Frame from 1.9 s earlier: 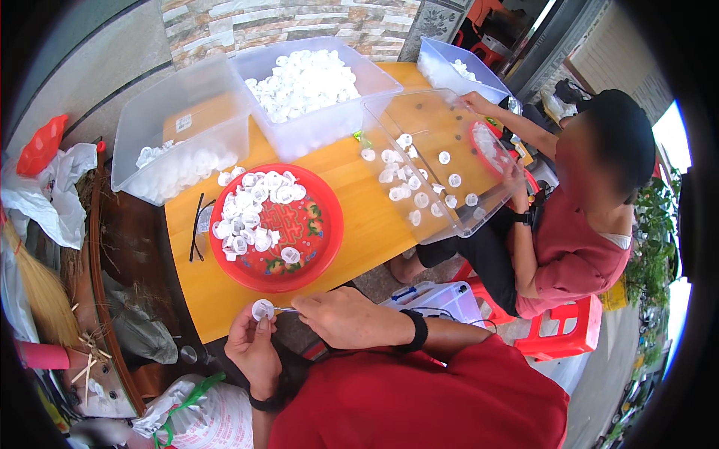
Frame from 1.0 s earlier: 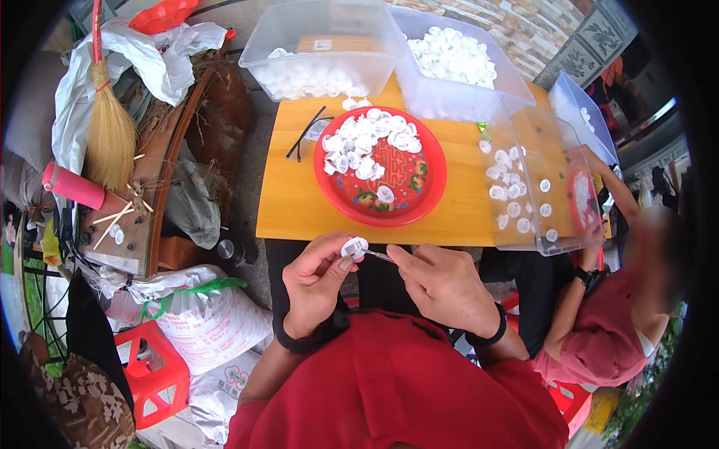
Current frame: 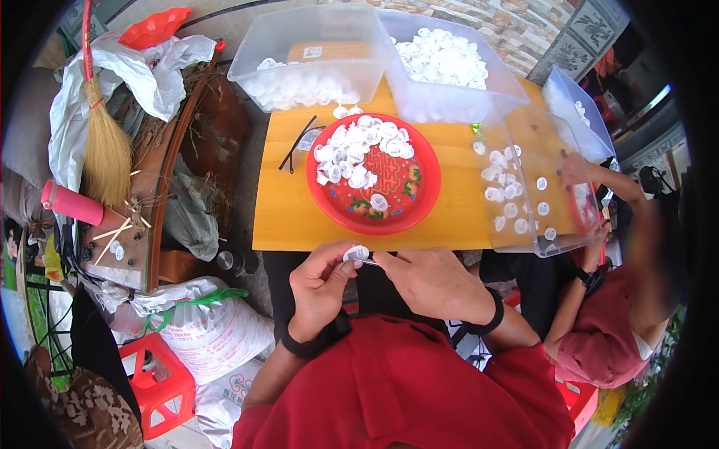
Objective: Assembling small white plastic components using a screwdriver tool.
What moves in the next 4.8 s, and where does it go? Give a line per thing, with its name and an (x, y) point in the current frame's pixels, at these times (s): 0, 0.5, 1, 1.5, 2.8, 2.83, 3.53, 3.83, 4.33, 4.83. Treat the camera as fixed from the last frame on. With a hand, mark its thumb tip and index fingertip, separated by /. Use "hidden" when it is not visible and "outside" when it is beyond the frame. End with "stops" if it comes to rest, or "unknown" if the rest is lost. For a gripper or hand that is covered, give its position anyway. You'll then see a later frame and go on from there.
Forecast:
small purple-handled screwdriver: (371, 262) (374, 256) (390, 256) (380, 232) (368, 189) (369, 188) (375, 210) (379, 216) (381, 231) (384, 239)
round white plastic component: (356, 255) (347, 241) (340, 237) (370, 245) hidden hidden hidden hidden hidden hidden
round white plastic component: (379, 202) (379, 202) (379, 202) (379, 202) hidden hidden (369, 236) (371, 242) (364, 243) (356, 242)
left hand: (351, 263)/(352, 244) (344, 250)/(344, 231) (342, 245)/(339, 228) (366, 258)/(366, 237) (318, 232)/(315, 217) (316, 232)/(313, 217) (361, 247)/(361, 228) (362, 251)/(363, 233) (358, 252)/(356, 227) (354, 251)/(354, 231)
right hand: (403, 277)/(387, 256) (391, 274)/(380, 249) (386, 264)/(387, 253) (374, 247)/(374, 251) (370, 207)/(383, 198) (371, 206)/(383, 197) (371, 231)/(376, 235) (377, 238)/(378, 234) (378, 246)/(385, 241) (395, 256)/(386, 232)

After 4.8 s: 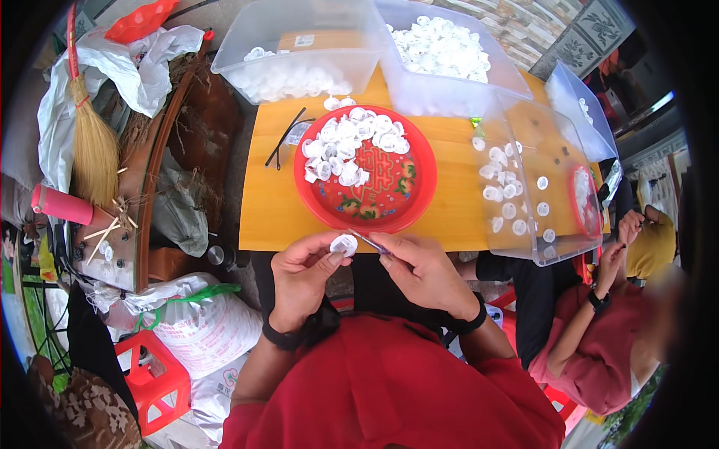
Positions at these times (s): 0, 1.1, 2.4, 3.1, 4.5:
small purple-handled screwdriver: (373, 244) (368, 257) (372, 255) (365, 255) (363, 254)
right hand: (385, 261)/(375, 236) (384, 273)/(371, 246) (391, 271)/(381, 252) (391, 278)/(381, 255) (387, 276)/(386, 256)

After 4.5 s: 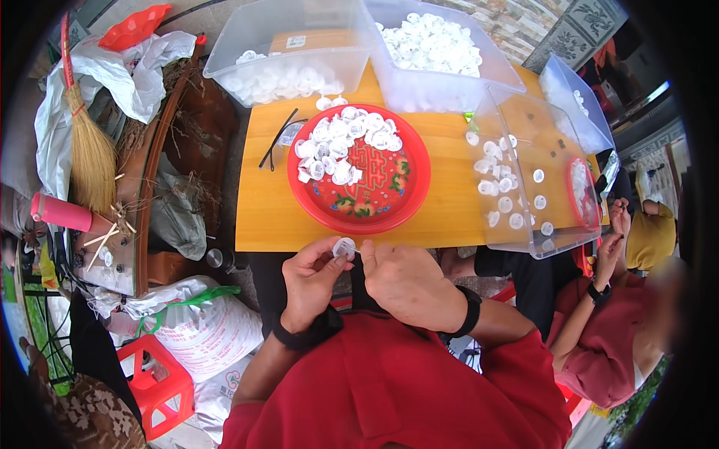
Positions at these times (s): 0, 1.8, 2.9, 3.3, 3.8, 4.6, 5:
small purple-handled screwdriver: (358, 251) hidden (358, 258) (359, 247) (363, 249) (368, 232) (467, 74)
left hand: (344, 255)/(343, 236) (344, 256)/(344, 241) (346, 261)/(348, 246) (333, 249)/(331, 232) (340, 250)/(336, 234) (352, 259)/(350, 240) (326, 232)/(323, 216)
right hand: (383, 273)/(382, 254) (377, 275)/(370, 248) (388, 281)/(379, 257) (384, 273)/(379, 253) (385, 273)/(383, 258) (359, 247)/(373, 251) (454, 70)/(443, 75)

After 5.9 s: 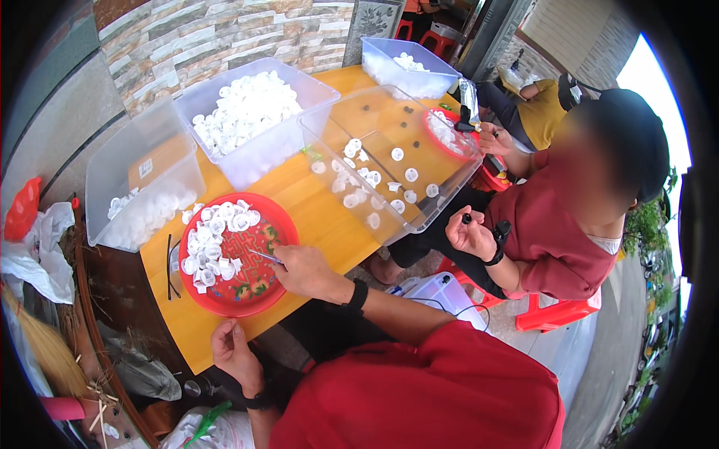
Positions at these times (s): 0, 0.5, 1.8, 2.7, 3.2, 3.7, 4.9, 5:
small purple-handled screwdriver: (268, 257) (267, 258) (269, 258) (488, 202) (490, 189) (485, 175) (493, 170) (492, 170)
right hand: (275, 265)/(282, 259) (275, 268)/(279, 258) (277, 269)/(282, 260) (490, 188)/(485, 183) (497, 170)/(488, 174) (489, 159)/(486, 156) (501, 154)/(492, 148) (494, 157)/(491, 148)

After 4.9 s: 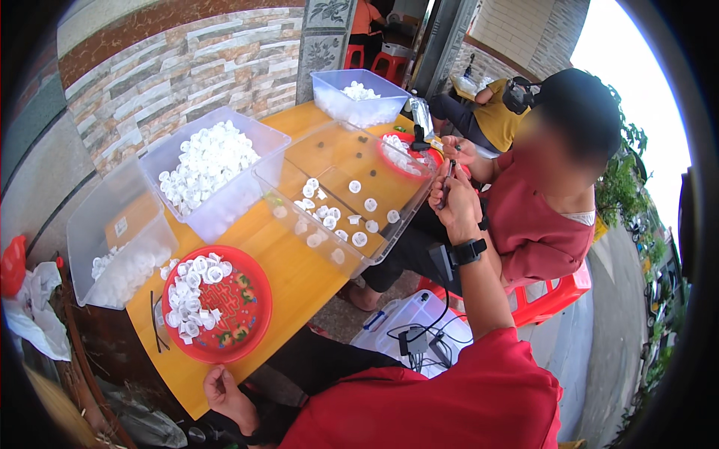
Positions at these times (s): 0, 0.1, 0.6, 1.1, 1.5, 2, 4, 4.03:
small purple-handled screwdriver: (446, 186) (445, 186) (454, 193) (241, 310) (228, 304) (478, 165) (219, 309) (218, 309)
right hand: (452, 169)/(441, 165) (446, 173)/(441, 165) (452, 174)/(442, 166) (246, 319)/(250, 311) (242, 312)/(242, 302) (479, 172)/(480, 172) (225, 315)/(228, 305) (224, 316)/(226, 306)

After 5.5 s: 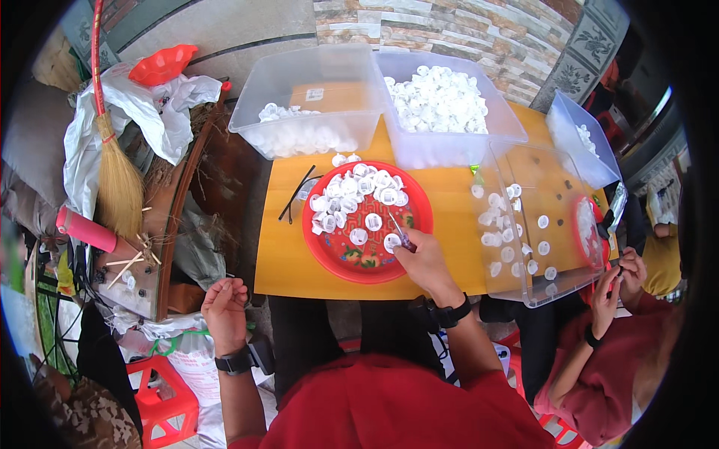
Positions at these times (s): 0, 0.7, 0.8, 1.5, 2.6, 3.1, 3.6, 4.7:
small purple-handled screwdriver: (401, 233) (425, 251) (431, 252) (409, 238) (380, 279) (379, 282) (368, 307) (365, 305)
round white plastic component: (392, 242) (392, 236) (392, 236) (392, 236) (366, 290) (353, 294) (345, 292) (345, 292)
left hand: (228, 283)/(230, 280) (227, 276)/(231, 272) (228, 262)/(233, 258) (334, 266)/(331, 256) (352, 296)/(354, 277) (347, 304)/(347, 282) (341, 305)/(337, 285) (342, 304)/(339, 286)
right hand: (394, 246)/(392, 236) (420, 257)/(421, 243) (424, 257)/(426, 243) (408, 246)/(412, 234) (372, 293)/(371, 282) (386, 301)/(381, 287) (385, 323)/(375, 302) (383, 319)/(371, 300)

